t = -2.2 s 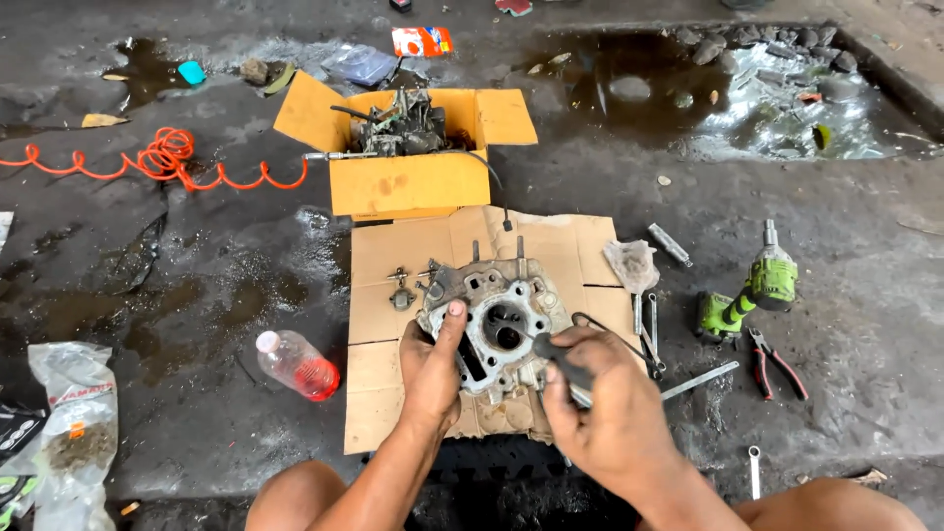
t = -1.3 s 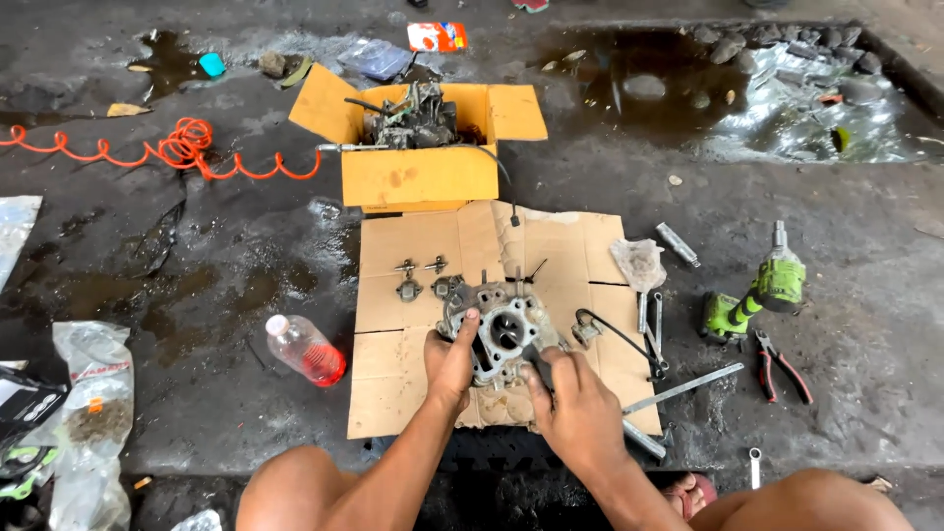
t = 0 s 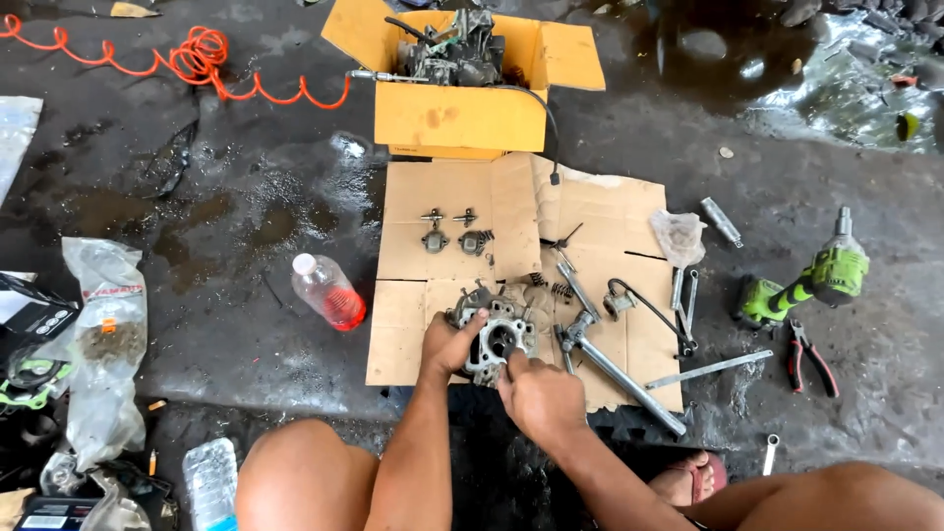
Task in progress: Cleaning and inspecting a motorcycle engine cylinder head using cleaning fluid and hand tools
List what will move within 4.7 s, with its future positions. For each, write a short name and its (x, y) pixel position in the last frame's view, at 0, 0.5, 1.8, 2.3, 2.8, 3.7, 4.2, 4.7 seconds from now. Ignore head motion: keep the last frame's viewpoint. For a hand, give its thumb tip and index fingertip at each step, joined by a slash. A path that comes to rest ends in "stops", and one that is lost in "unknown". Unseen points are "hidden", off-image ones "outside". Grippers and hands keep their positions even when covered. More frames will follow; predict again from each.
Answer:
black-handled screwdriver: (510, 354) (529, 367) (517, 361) (519, 362) (519, 363) (528, 367) (524, 355) (521, 362)
left hand: (485, 310)/(460, 318) (473, 315)/(460, 313) (488, 303)/(454, 316) (497, 309)/(463, 321) (494, 308)/(460, 317) (505, 314)/(467, 321) (472, 302)/(455, 307) (476, 304)/(460, 306)
right hand: (502, 369)/(515, 361) (522, 374)/(524, 368) (509, 377)/(522, 372) (508, 374)/(524, 379) (510, 378)/(524, 377) (523, 377)/(536, 380) (539, 355)/(535, 358) (522, 372)/(513, 356)

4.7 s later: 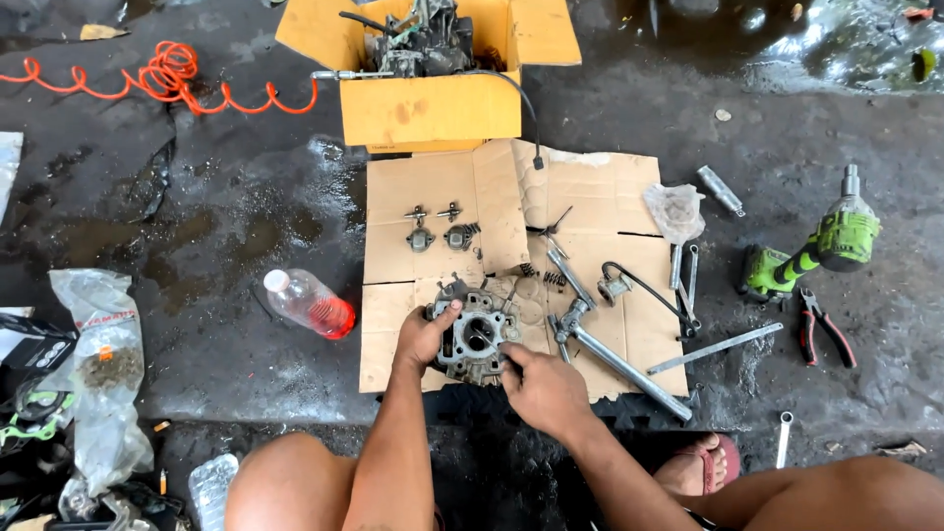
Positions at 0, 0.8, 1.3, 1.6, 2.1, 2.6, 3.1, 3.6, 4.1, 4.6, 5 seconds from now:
black-handled screwdriver: (507, 358) (505, 357) (501, 354) (507, 368) (501, 364) (496, 343) (495, 354) (493, 345) (508, 355) (517, 364) (516, 363)
left hand: (458, 303)/(446, 305) (458, 301)/(422, 306) (476, 305)/(451, 310) (474, 303)/(445, 308) (470, 303)/(449, 314) (483, 305)/(453, 318) (484, 307)/(457, 318) (475, 297)/(445, 314) (465, 295)/(446, 310) (462, 298)/(451, 309) (457, 296)/(443, 310)
right hand: (508, 370)/(500, 353) (500, 369)/(499, 349) (508, 374)/(504, 359) (507, 374)/(506, 356) (499, 372)/(503, 363) (510, 375)/(497, 354) (508, 382)/(497, 357) (502, 379)/(493, 350) (503, 368)/(502, 354) (515, 380)/(515, 365) (511, 382)/(511, 368)

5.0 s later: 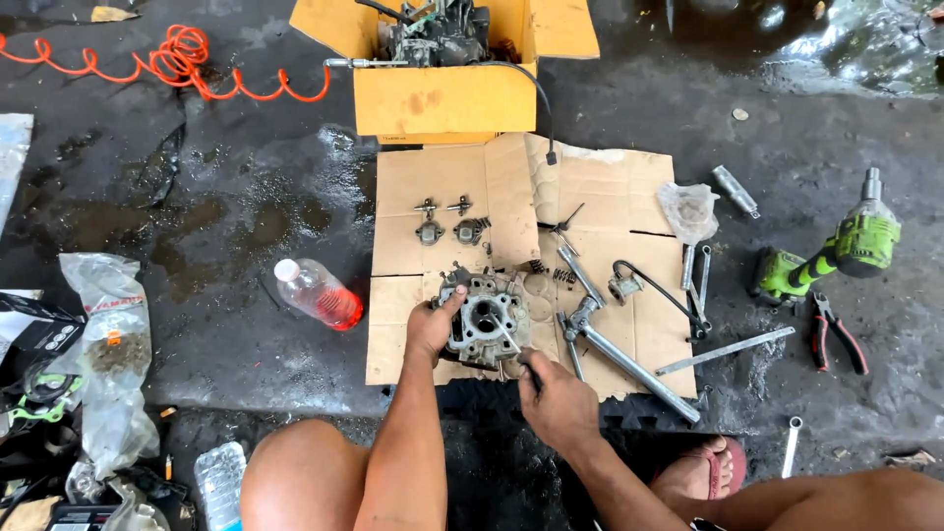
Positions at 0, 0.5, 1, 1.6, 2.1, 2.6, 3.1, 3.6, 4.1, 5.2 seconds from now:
black-handled screwdriver: (522, 357) (505, 364) (503, 363) (500, 362) (500, 360) (498, 358) (566, 345) (537, 345) (534, 370) (534, 370)
clear plastic bottle of red fluid: (319, 294) (319, 294) (319, 294) (319, 294) (319, 294) (319, 294) (319, 294) (319, 294) (302, 283) (605, 332)
left hand: (465, 288)/(450, 301) (461, 285)/(446, 303) (457, 285)/(443, 306) (456, 285)/(432, 308) (454, 286)/(428, 309) (456, 287)/(434, 307) (452, 292)/(444, 303) (445, 284)/(443, 294) (444, 287)/(426, 318) (460, 290)/(428, 295)
right hand: (517, 375)/(517, 361) (505, 376)/(505, 361) (503, 377)/(504, 362) (500, 379)/(503, 365) (501, 376)/(504, 368) (499, 382)/(501, 375) (555, 364)/(576, 338) (518, 333)/(532, 308) (309, 317)/(280, 260) (569, 361)/(562, 294)

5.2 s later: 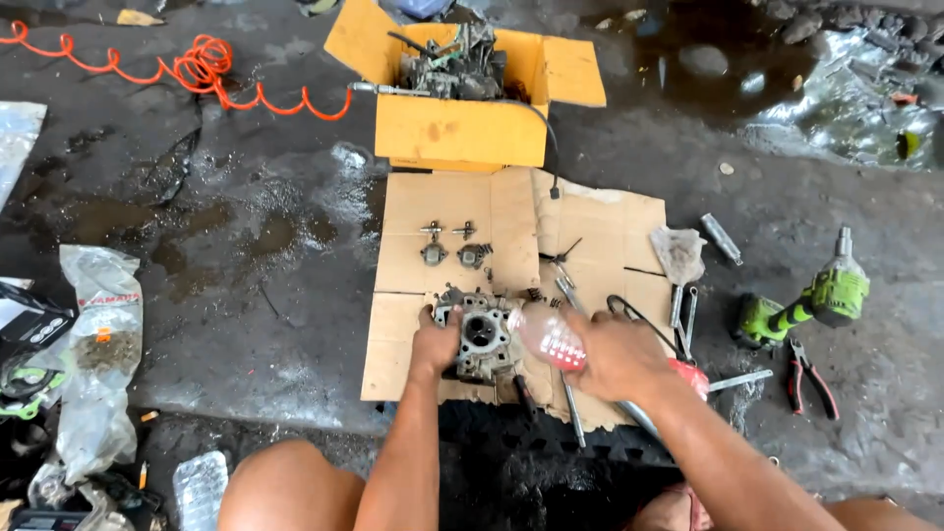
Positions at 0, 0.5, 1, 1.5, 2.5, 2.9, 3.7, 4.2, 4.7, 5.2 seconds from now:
clear plastic bottle of red fluid: (605, 355) (585, 347) (580, 346) (573, 350) (586, 364) (587, 372) (578, 382) (585, 369) (580, 327) (603, 319)
left hand: (467, 305)/(433, 308) (487, 338)/(442, 315) (483, 342)/(443, 318) (482, 346)/(446, 320) (487, 342)/(449, 318) (492, 336)/(452, 316) (490, 336)/(438, 308) (493, 343)/(454, 311) (492, 342)/(441, 312) (492, 332)/(448, 286)
right hand: (571, 380)/(567, 316) (558, 370)/(535, 322) (558, 356)/(521, 317) (558, 366)/(518, 324) (563, 385)/(536, 331) (559, 391)/(540, 338) (555, 403)/(535, 343) (558, 391)/(532, 341) (563, 363)/(521, 320) (567, 346)/(533, 304)

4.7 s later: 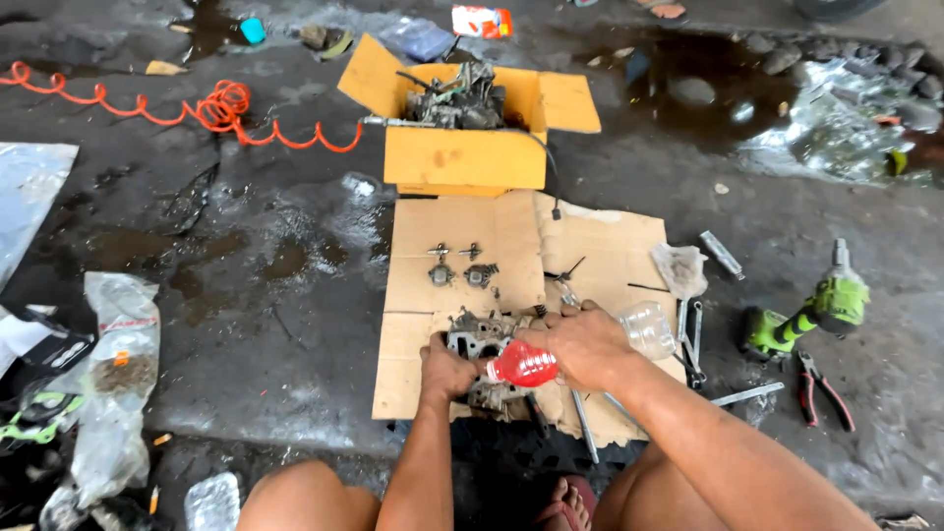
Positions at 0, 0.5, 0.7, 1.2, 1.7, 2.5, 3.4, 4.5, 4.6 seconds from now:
metal cylinder head: (485, 358) (491, 363) (491, 356) (490, 359) (485, 359) (488, 361) (490, 361) (459, 358) (458, 352)
clear plastic bottle of red fluid: (581, 348) (600, 338) (597, 341) (584, 348) (573, 342) (581, 344) (594, 338) (587, 344) (577, 343)
left hand: (496, 367)/(445, 341) (496, 357)/(451, 314) (491, 354)/(450, 313) (492, 356)/(455, 312) (496, 358)/(457, 312) (477, 353)/(448, 312) (500, 347)/(453, 326) (514, 385)/(484, 346) (508, 382)/(489, 367)
right hand: (566, 383)/(523, 342) (569, 365)/(534, 326) (565, 374)/(527, 330) (564, 377)/(526, 345) (552, 377)/(519, 341) (564, 373)/(521, 332) (570, 362)/(536, 317) (561, 377)/(526, 326) (555, 371)/(517, 322)

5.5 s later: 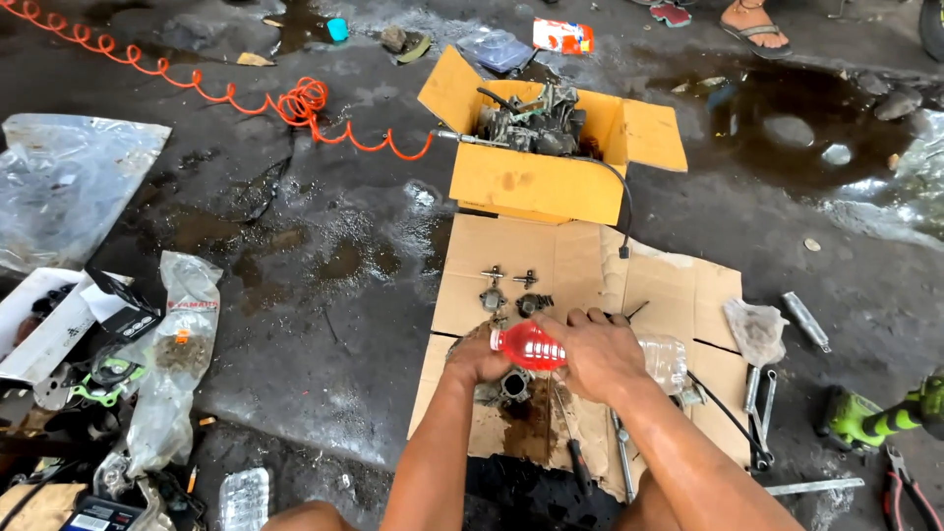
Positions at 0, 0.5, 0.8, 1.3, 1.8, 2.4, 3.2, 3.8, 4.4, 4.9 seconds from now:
metal cylinder head: (503, 378) (504, 374) (496, 378) (480, 375) (487, 379) (488, 395) (507, 382) (537, 390) (524, 378) (529, 387)
clear plastic bottle of red fluid: (590, 354) (585, 349) (590, 353) (607, 390) (602, 381) (572, 377) (614, 373) (631, 372) (633, 374) (822, 391)
left hand: (535, 361)/(503, 334) (518, 354)/(487, 324) (535, 365)/(518, 325) (521, 408)/(506, 341) (505, 379)/(454, 350) (476, 366)/(462, 348) (489, 362)/(468, 376) (531, 376)/(504, 339) (535, 379)/(482, 351) (535, 381)/(485, 346)
right hand: (561, 376)/(536, 323) (554, 378)/(529, 311) (558, 376)/(538, 325) (580, 412)/(548, 359) (578, 411)/(544, 349) (553, 401)/(517, 341) (587, 404)/(559, 343) (602, 399)/(571, 341) (606, 406)/(590, 335) (798, 400)/(855, 374)

